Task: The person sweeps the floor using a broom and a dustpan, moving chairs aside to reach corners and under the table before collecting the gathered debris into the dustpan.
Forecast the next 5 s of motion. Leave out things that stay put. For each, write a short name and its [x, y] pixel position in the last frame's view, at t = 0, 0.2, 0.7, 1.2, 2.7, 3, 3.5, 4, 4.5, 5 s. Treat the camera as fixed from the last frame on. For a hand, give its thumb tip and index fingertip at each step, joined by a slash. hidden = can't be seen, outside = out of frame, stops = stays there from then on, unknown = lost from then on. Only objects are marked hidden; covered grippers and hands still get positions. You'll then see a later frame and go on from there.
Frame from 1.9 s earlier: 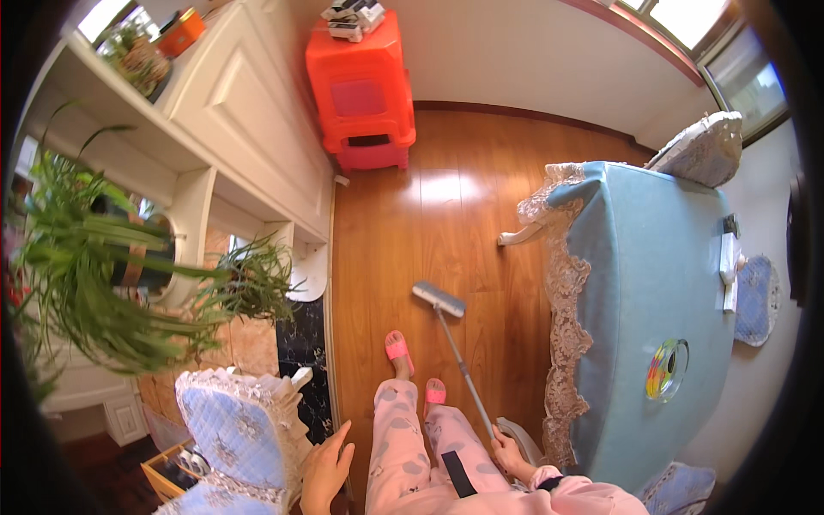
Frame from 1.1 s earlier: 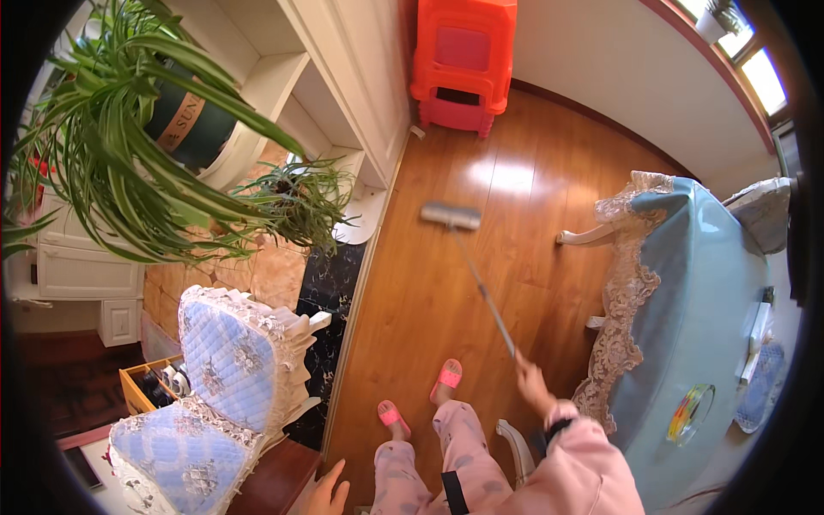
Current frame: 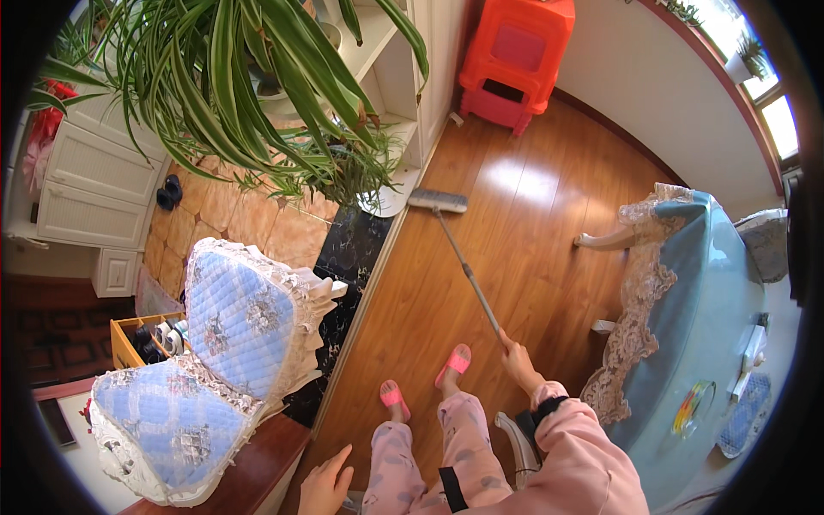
grey long-handled broom: [465, 268] [472, 320] [504, 312] [472, 263] [481, 359] [442, 419] [529, 350] [443, 445] [443, 433] [402, 438]
left hand: [350, 472]/[346, 451] [347, 470]/[343, 447] [374, 464]/[372, 442] [403, 458]/[399, 434] [339, 473]/[339, 451] [318, 494]/[321, 477] [301, 510]/[303, 497] outside outside outside
right hand: [504, 345]/[502, 325] [525, 396]/[521, 379] [549, 395]/[549, 378] [502, 339]/[499, 321] [498, 440]/[503, 426] [463, 491]/[467, 478] [527, 385]/[516, 393] [458, 504]/[461, 491] [485, 477]/[483, 464] [445, 476]/[441, 465]

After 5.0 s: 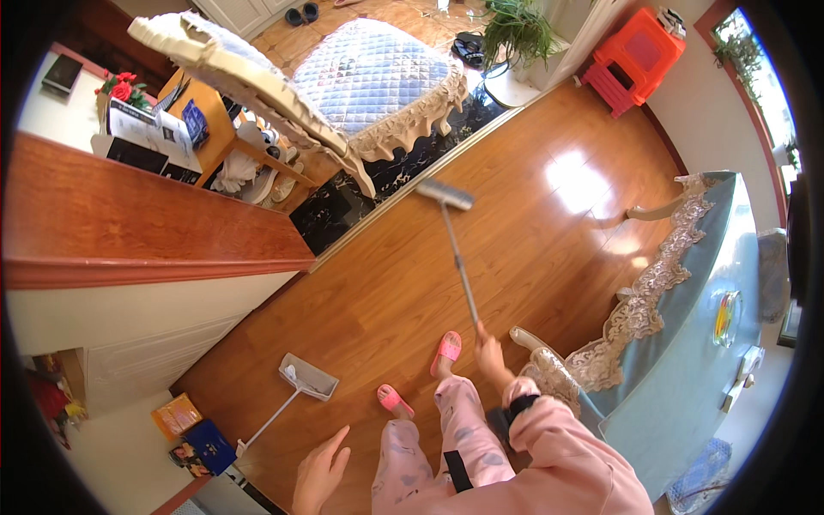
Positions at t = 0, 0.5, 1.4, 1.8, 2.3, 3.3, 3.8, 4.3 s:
grey long-handled broom: [457, 260] [441, 347] [384, 386] [370, 393] [437, 319] [549, 326] [394, 399] [327, 400]
left hand: [347, 449]/[343, 428] [309, 464]/[307, 444] [288, 490]/[286, 474] [293, 490]/[291, 475] [300, 503]/[297, 488] [307, 503]/[306, 487] [269, 497]/[267, 481] [257, 444]/[234, 424]
right hand: [477, 334]/[477, 318] [484, 427]/[487, 408] [401, 444]/[398, 442] [403, 454]/[398, 449] [452, 370]/[450, 375] [532, 370]/[528, 377] [388, 452]/[383, 450] [358, 461]/[361, 448]

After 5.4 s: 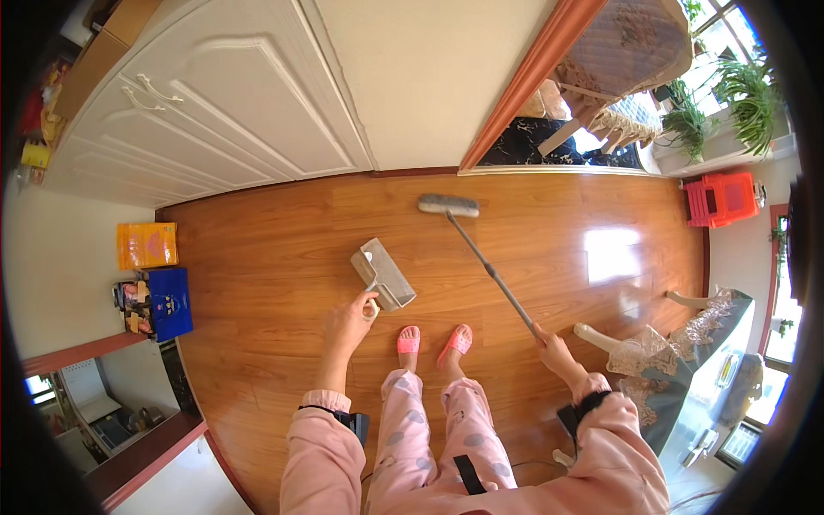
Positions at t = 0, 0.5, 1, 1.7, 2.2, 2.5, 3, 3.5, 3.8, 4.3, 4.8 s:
grey long-handled broom: [489, 269] [463, 245] [389, 236] [475, 297] [535, 254] [469, 315] [479, 292] [427, 339] [504, 285] [475, 327] [453, 390]
long-handled dustpan: [382, 276] [384, 275] [380, 275] [383, 276] [395, 278] [401, 279] [399, 279] [394, 279] [390, 291] [368, 311] [370, 312]
left hand: [372, 305]/[374, 291] [377, 306]/[377, 292] [375, 307]/[379, 294] [384, 304]/[380, 295] [392, 306]/[391, 292] [399, 326]/[404, 317] [399, 320]/[403, 310] [395, 318]/[396, 310] [365, 337]/[363, 324] [339, 362]/[336, 350] [338, 366]/[340, 353]
right hand: [540, 338]/[534, 320] [508, 312]/[504, 299] [462, 284]/[449, 269] [544, 359]/[535, 343] [553, 312]/[548, 309] [483, 392]/[481, 384] [500, 378]/[502, 363] [458, 429]/[452, 413] [514, 352]/[503, 351] [481, 401]/[486, 386] [442, 470]/[451, 457]

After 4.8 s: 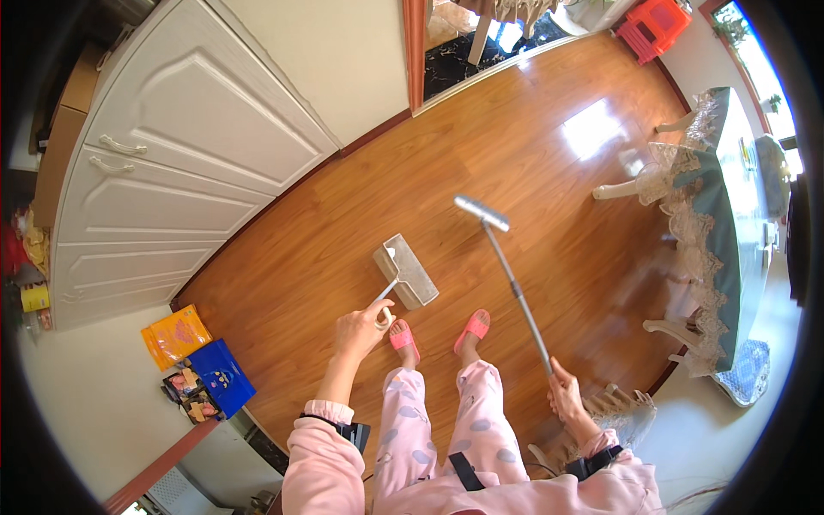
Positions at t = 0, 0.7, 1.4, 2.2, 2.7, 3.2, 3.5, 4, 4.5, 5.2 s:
grey long-handled broom: [515, 287] [432, 327] [419, 335] [355, 238] [339, 344] [284, 284] [325, 366] [234, 312] [331, 385] [459, 358]
long-handled dustpan: [403, 273] [376, 279] [351, 286] [294, 333] [282, 347] [278, 377] [276, 388] [276, 396] [273, 401] [281, 420]
left hand: [393, 315]/[388, 301] [400, 308]/[403, 299] [386, 313]/[383, 300] [310, 364]/[300, 356] [304, 376]/[295, 369] [302, 408]/[295, 407] [296, 407]/[290, 407] [297, 407]/[289, 404] [294, 405]/[288, 403] [280, 454]/[273, 454]
right hand: [553, 372]/[553, 355] [477, 410]/[472, 396] [479, 409]/[471, 396] [397, 292]/[400, 282] [428, 384]/[414, 371] [344, 314]/[346, 311] [394, 385]/[388, 375] [278, 314]/[283, 313] [400, 402]/[401, 400] [499, 419]/[500, 402]

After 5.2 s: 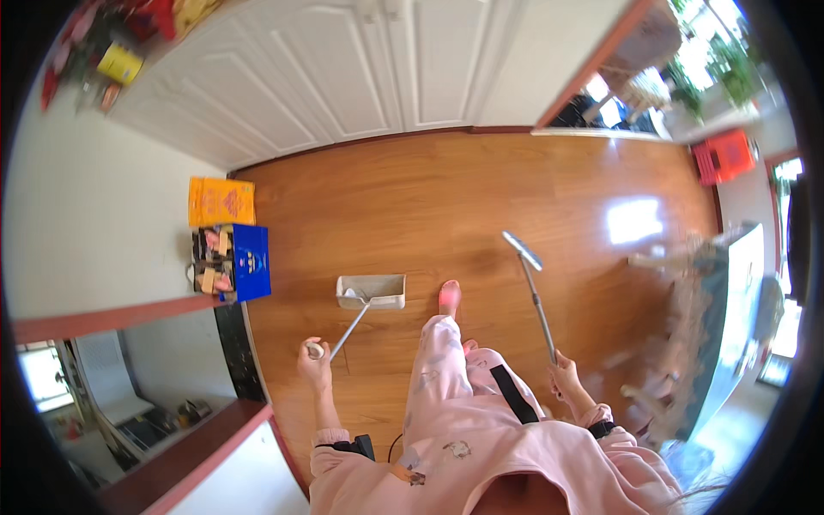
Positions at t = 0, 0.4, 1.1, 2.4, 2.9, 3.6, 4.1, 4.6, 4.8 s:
grey long-handled broom: [536, 299] [566, 388] [506, 442] [565, 436] [612, 434] [651, 387] [665, 380] [674, 395] [669, 386]
long-handled dustpan: [369, 295] [436, 338] [545, 363] [540, 344] [551, 347] hidden hidden hidden hidden
left hand: [326, 340]/[319, 337] [355, 339]/[349, 335] [481, 316]/[482, 311] [505, 335]/[508, 322] [580, 317]/[590, 291] [651, 387]/[649, 385] [666, 378]/[665, 378] [673, 397]/[670, 400] [669, 387]/[666, 389]
right hand: [550, 359]/[550, 349] [547, 426]/[548, 427] [487, 454]/[486, 455] [538, 462]/[539, 463] [606, 442]/[604, 445] [666, 424]/[662, 416] [618, 461]/[617, 457] [634, 462]/[630, 459] [628, 464]/[624, 461]

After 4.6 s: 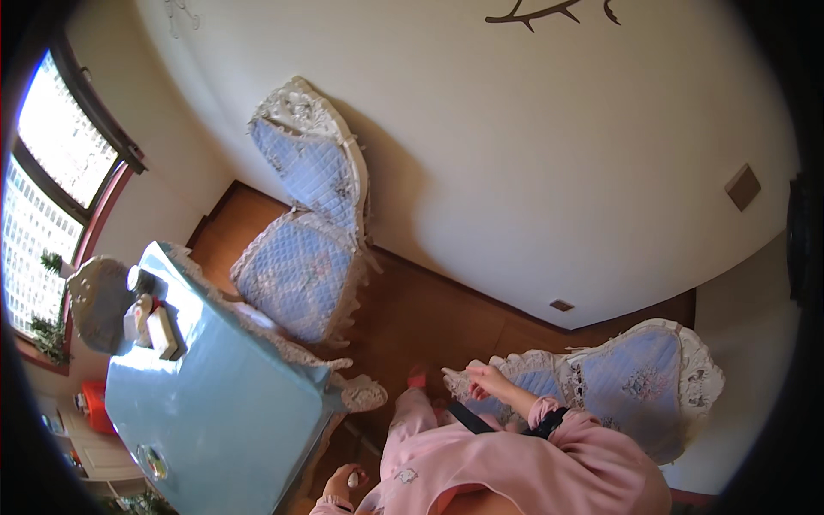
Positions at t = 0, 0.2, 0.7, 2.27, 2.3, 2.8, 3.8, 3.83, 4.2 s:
grey long-handled broom: [353, 474] [349, 464] [355, 425] hidden hidden hidden hidden hidden hidden
white chair with blue quilted covers: [309, 221] [309, 221] [309, 221] [309, 221] [307, 212] [285, 207] [283, 204] [285, 205] [296, 209]
left hand: [357, 475]/[362, 466] [351, 468]/[356, 460] [359, 428]/[365, 420] [327, 350]/[326, 345] [323, 350]/[323, 345] [308, 356]/[309, 353] [338, 392]/[339, 390] [342, 396]/[343, 393] [392, 448]/[393, 445]
right hand: [469, 374]/[465, 364] [478, 370]/[474, 360] [461, 360]/[458, 352] [370, 223]/[376, 223] [371, 224]/[379, 225] [369, 207]/[380, 206] [345, 232]/[348, 220] [344, 234]/[347, 221] [339, 220]/[350, 203]

